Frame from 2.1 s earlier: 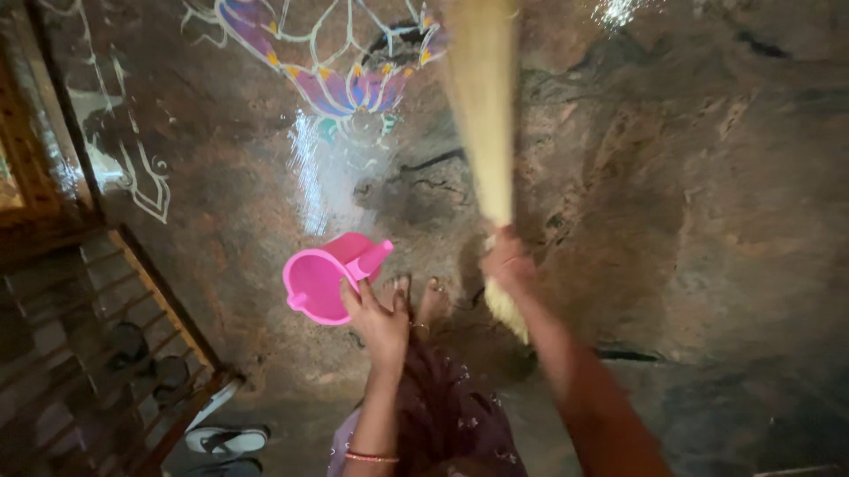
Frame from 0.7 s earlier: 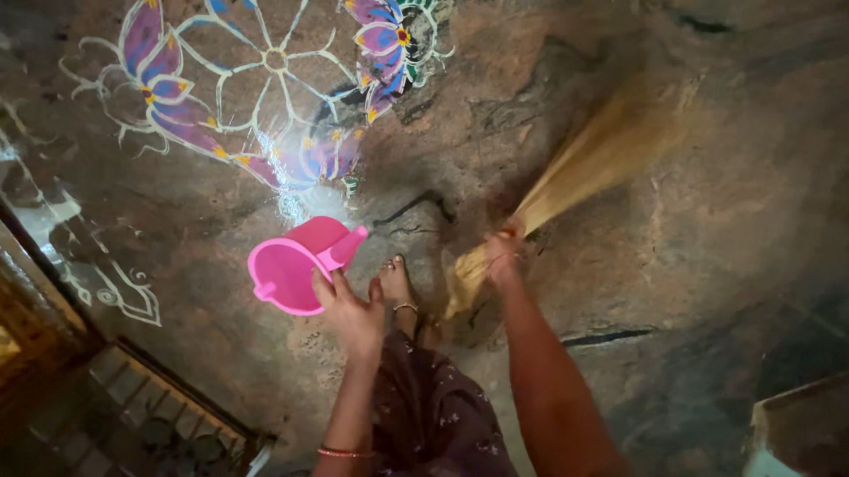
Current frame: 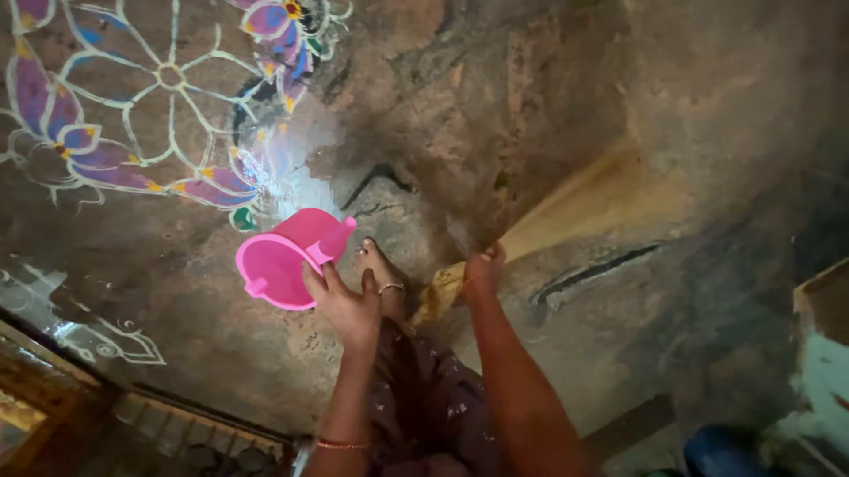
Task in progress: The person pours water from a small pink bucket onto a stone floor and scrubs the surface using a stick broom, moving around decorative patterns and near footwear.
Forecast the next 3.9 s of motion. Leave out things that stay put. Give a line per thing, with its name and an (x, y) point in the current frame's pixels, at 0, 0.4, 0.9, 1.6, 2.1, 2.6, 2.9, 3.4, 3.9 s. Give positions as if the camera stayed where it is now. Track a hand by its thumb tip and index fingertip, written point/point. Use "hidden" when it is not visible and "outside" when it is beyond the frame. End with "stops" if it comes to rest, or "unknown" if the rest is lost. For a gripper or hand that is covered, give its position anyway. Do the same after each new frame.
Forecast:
small pink plastic bucket: (292, 260) (317, 262) (371, 259) (454, 281) (498, 302) (592, 346) (661, 330) (722, 358) (679, 392)
stick broom with red band: (550, 223) (494, 140) (622, 281) (584, 244) (545, 249) (626, 325) (653, 291) (686, 313) (687, 371)
left hand: (367, 271)/(323, 254) (388, 283)/(346, 259) (429, 291)/(401, 262) (484, 318)/(479, 291) (519, 342)/(522, 311) (598, 375)/(607, 348) (646, 340)/(642, 320) (695, 382)/(690, 370) (671, 413)/(667, 398)
right hand: (466, 235)/(483, 222) (458, 226)/(472, 198) (521, 318)/(537, 314) (524, 306)/(533, 301) (501, 337)/(509, 329) (572, 388)/(583, 365) (581, 411)/(596, 380) (632, 416)/(618, 387) (627, 467)/(624, 433)

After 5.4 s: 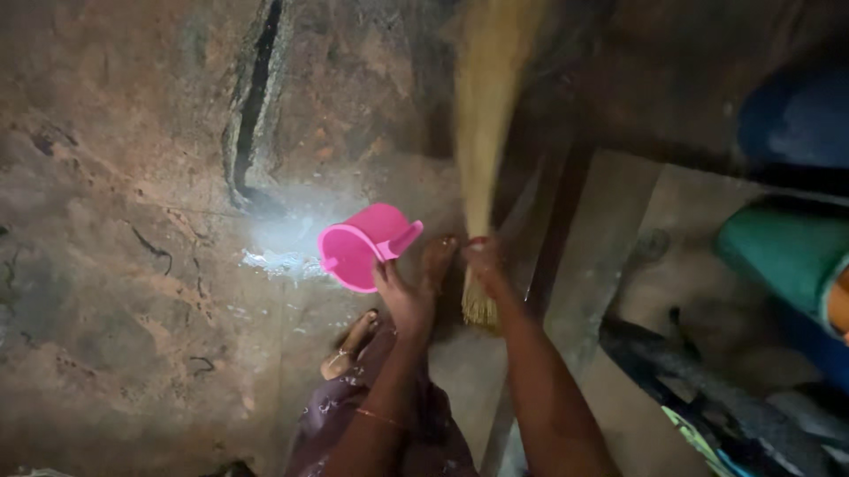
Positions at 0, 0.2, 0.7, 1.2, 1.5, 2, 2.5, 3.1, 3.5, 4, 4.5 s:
small pink plastic bucket: (366, 246) (371, 235) (434, 182) (521, 155) (534, 138) (550, 109) (580, 64) (574, 53) (616, 46) (632, 30) (606, 23)
stick broom with red band: (483, 146) (399, 128) (618, 145) (673, 86) (636, 70) (730, 38) (604, 45) (678, 45) (679, 52) (848, 43) (630, 27)
left hand: (423, 273)/(385, 253) (435, 255)/(396, 237) (495, 207)/(459, 187) (579, 194)/(541, 165) (594, 172)/(559, 148) (614, 140)/(579, 119) (638, 95)/(611, 67) (618, 95)/(601, 65) (654, 105)/(639, 57) (667, 99)/(657, 44) (656, 77)/(639, 33)
right hand: (463, 250)/(474, 242) (466, 241)/(472, 218) (562, 217)/(572, 213) (624, 189)/(643, 171) (611, 168)/(621, 155) (657, 137)/(665, 134) (615, 144)/(624, 118) (628, 148)/(641, 137) (627, 139)/(634, 139) (772, 111)/(779, 113) (587, 138)/(599, 130)

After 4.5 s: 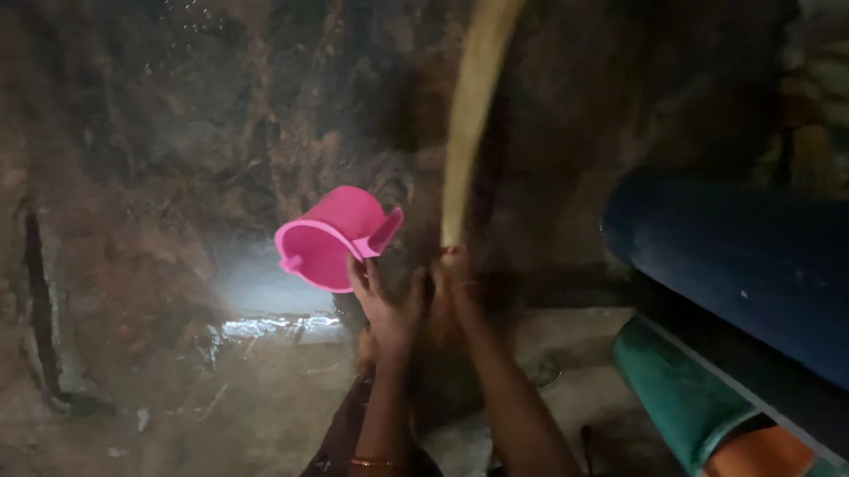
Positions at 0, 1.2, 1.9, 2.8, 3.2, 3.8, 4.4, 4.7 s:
small pink plastic bucket: (334, 237) (176, 383) (91, 444) (113, 404) (124, 370) (130, 344) (99, 289) (96, 256)
stick broom with red band: (466, 139) (254, 201) (206, 206) (204, 108) (169, 104) (133, 86) (121, 130) outside
left hand: (426, 272)/(370, 249) (262, 361)/(208, 377) (164, 397)/(120, 426) (167, 372)/(141, 387) (194, 358)/(144, 364) (202, 332)/(148, 337) (178, 260)/(117, 272) (179, 221)/(114, 237)
right hand: (440, 268)/(456, 252) (317, 307)/(323, 296) (286, 323)/(290, 300) (248, 227)/(269, 207) (231, 220)/(239, 171) (198, 173)/(197, 127) (203, 183)/(189, 131) (284, 79)/(299, 57)

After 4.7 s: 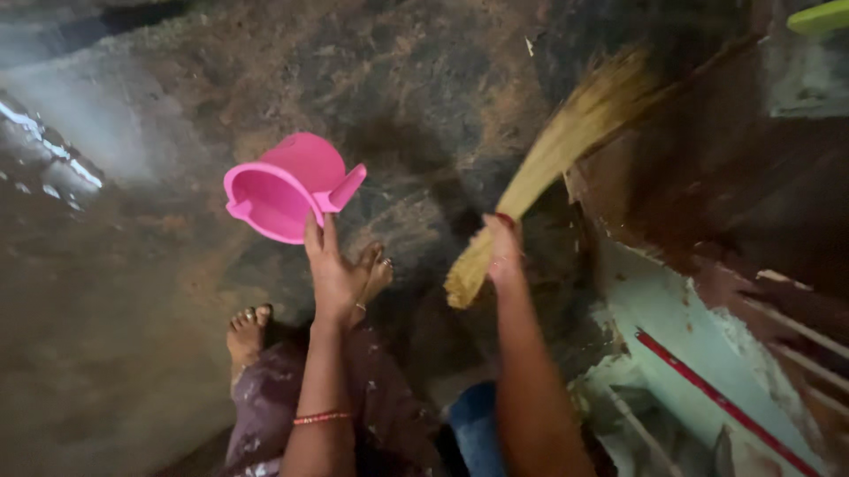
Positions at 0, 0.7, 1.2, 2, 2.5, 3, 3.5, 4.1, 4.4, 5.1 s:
small pink plastic bucket: (288, 188) (415, 106) (383, 94) outside outside (377, 16) (354, 34) (237, 132) (219, 120) outside
stick broom with red band: (547, 159) (599, 157) (496, 63) (549, 9) outside outside outside outside (497, 28) outside
left hand: (378, 248)/(327, 204) (458, 189)/(453, 130) (446, 161)/(421, 103) (463, 75)/(433, 4) (450, 39)/outside outside/(408, 6) (461, 53)/(397, 44) (347, 143)/(282, 120) (337, 148)/(283, 112) outside
right hand: (480, 217)/(493, 211) (526, 234)/(539, 226) (495, 187)/(511, 160) (521, 123)/(544, 99) (549, 37)/(559, 32) (457, 72)/(461, 38) (453, 152)/(464, 119) (360, 134)/(371, 99) (431, 139)/(439, 139) (451, 43)/(460, 47)

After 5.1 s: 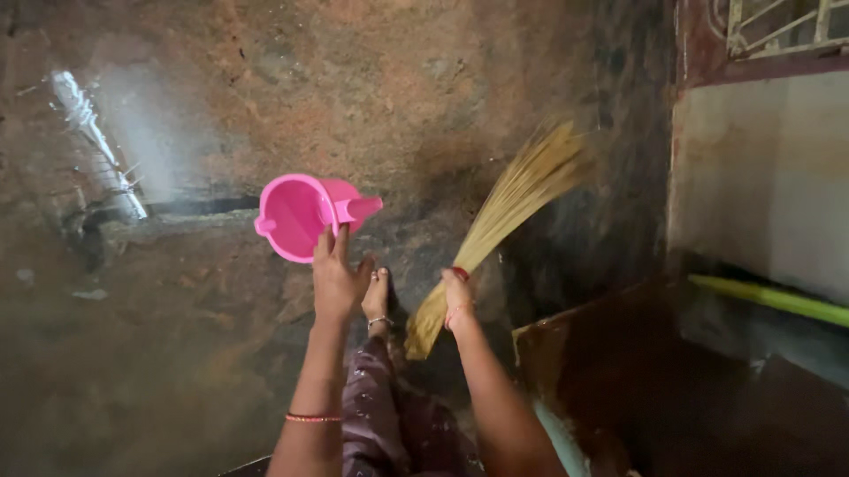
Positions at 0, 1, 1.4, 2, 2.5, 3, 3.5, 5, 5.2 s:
small pink plastic bucket: (309, 217) (392, 188) (390, 166) (359, 191) (329, 221) (310, 226) (305, 243) (167, 278) (144, 288)
stick broom with red band: (501, 215) (467, 113) (594, 112) (467, 80) (368, 223) (478, 27) (396, 195) (212, 220) (233, 102)
left hand: (372, 257)/(345, 223) (449, 224)/(422, 191) (457, 201)/(425, 170) (433, 210)/(390, 187) (402, 220)/(356, 207) (384, 220)/(337, 210) (377, 229)/(329, 225) (238, 232)/(184, 249) (218, 238)/(165, 257)
right hand: (441, 265)/(449, 261) (470, 189)/(481, 169) (541, 169)/(550, 165) (479, 183)/(487, 156) (505, 233)/(478, 236) (572, 113)/(543, 100) (491, 183)/(477, 186) (337, 204)/(315, 204) (339, 122)/(332, 117)

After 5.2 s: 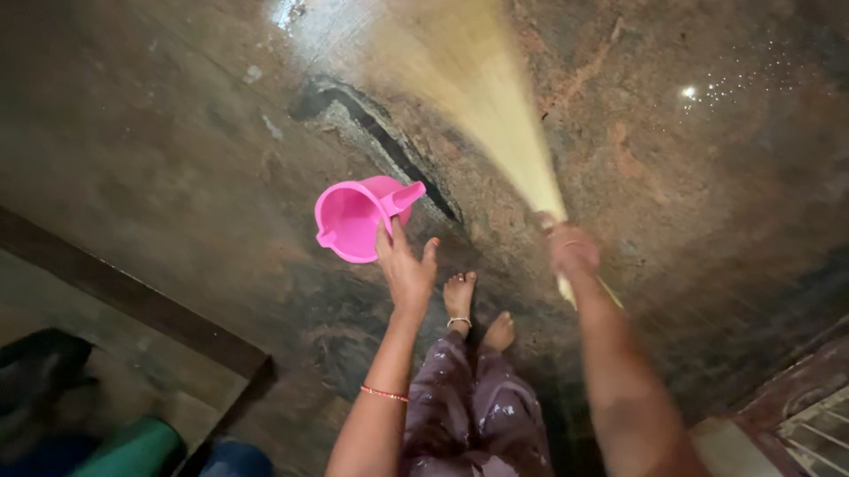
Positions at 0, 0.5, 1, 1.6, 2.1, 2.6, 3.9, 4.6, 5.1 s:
small pink plastic bucket: (362, 219) (328, 214) (307, 125) (259, 71) outside outside outside outside outside
stick broom with red band: (511, 143) (424, 76) (528, 16) (306, 33) outside outside outside outside outside
left hand: (436, 241)/(394, 215) (408, 215)/(357, 200) (395, 132)/(341, 113) (355, 65)/(294, 52) outside outside outside outside outside
right hand: (556, 234)/(552, 221) (462, 205)/(457, 183) (579, 140)/(571, 116) (434, 109)/(419, 99) outside outside outside outside outside

